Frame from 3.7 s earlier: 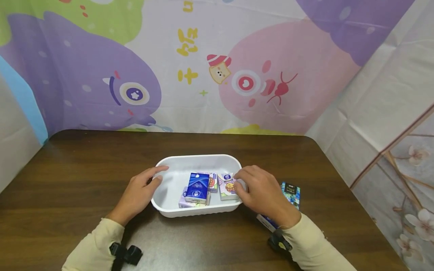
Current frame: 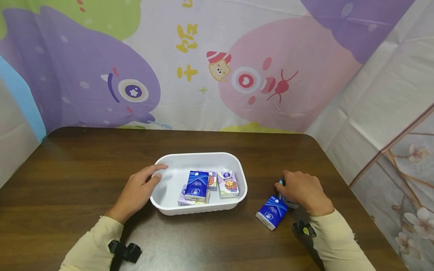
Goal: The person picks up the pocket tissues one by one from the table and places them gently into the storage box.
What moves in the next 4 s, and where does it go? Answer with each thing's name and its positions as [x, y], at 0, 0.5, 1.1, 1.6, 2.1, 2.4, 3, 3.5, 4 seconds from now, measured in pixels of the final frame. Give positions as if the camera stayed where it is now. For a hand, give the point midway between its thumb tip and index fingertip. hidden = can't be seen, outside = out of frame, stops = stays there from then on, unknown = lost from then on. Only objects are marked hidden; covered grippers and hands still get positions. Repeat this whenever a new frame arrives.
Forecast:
blue-green floral tissue pack: [287, 196] [286, 194] [284, 190] [282, 188] [280, 185] [279, 184] [275, 182] [271, 182] [264, 180]
right hand: [275, 181] [275, 179] [275, 176] [275, 173] [274, 171] [273, 170] [270, 170] [264, 169] [257, 166]

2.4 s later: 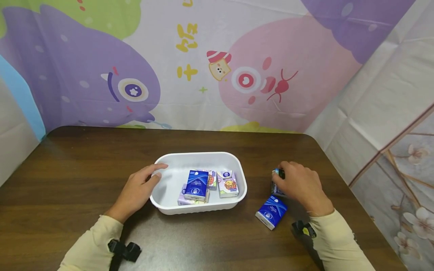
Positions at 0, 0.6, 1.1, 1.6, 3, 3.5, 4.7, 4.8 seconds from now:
blue-green floral tissue pack: [279, 184] [275, 182] [270, 182] [264, 179] [245, 175] [233, 175] [216, 186] [217, 186]
right hand: [273, 170] [269, 170] [264, 169] [257, 166] [239, 162] [228, 164] [211, 174] [211, 174]

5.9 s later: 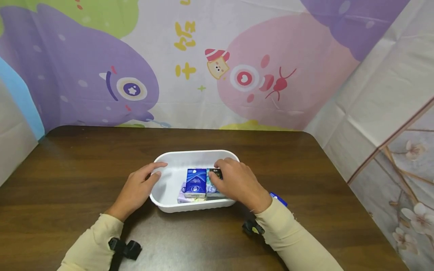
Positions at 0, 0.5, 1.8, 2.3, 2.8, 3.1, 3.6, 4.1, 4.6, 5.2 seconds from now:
dark blue tissue pack: [277, 201] [277, 201] [277, 201] [277, 201] [277, 201] [277, 201] [265, 211] [262, 208] [259, 200] [245, 191]
right hand: [211, 169] [214, 169] [241, 185] [248, 193] [251, 197] [253, 198] [256, 201] [252, 194] [247, 186] [239, 176]

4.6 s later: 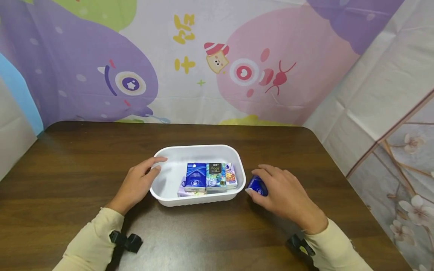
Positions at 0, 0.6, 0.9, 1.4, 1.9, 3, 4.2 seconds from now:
dark blue tissue pack: [258, 188] [250, 177] [244, 174] [235, 173] [229, 174] [227, 174] [226, 174]
right hand: [247, 180] [239, 171] [233, 169] [224, 169] [218, 172] stops

